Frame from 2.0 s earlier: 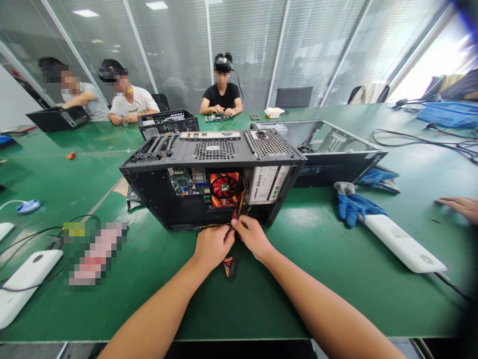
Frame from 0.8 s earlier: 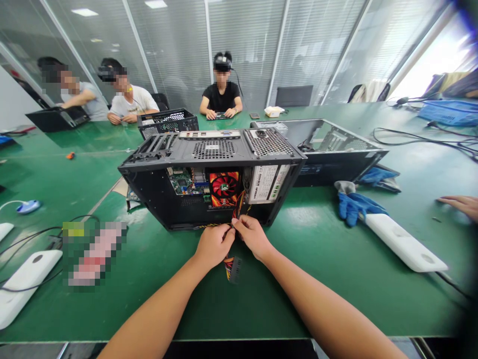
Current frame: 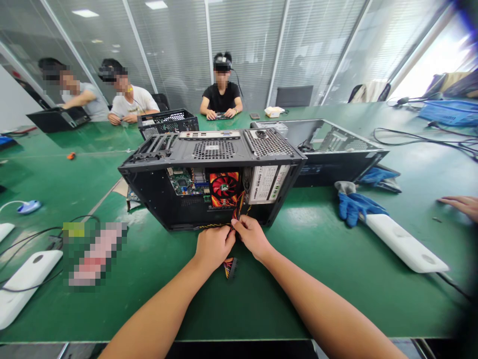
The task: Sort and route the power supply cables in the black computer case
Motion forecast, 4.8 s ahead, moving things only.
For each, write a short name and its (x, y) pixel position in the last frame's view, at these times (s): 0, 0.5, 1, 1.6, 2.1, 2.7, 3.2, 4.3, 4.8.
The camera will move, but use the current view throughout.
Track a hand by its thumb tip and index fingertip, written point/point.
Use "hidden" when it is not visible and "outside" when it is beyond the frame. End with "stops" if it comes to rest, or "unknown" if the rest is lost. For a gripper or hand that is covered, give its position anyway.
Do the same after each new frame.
left hand: (232, 231)/(229, 239) (233, 225)/(238, 235) (232, 230)/(231, 241) (235, 229)/(236, 240) (234, 231)/(232, 241) (236, 226)/(240, 232) (238, 226)/(239, 234) (237, 225)/(238, 234) (242, 226)/(238, 236)

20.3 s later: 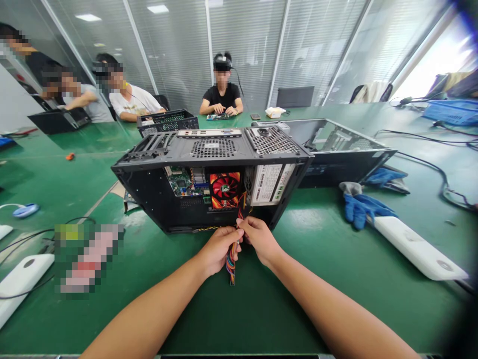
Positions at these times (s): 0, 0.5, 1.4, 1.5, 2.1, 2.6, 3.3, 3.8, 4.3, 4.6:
right hand: (236, 218)/(245, 233) (237, 218)/(246, 232) (240, 217)/(238, 225) (239, 217)/(237, 226) (237, 216)/(239, 227) (238, 216)/(238, 227) (239, 215)/(240, 228) (236, 218)/(243, 230) (238, 217)/(237, 227) (237, 217)/(238, 228)

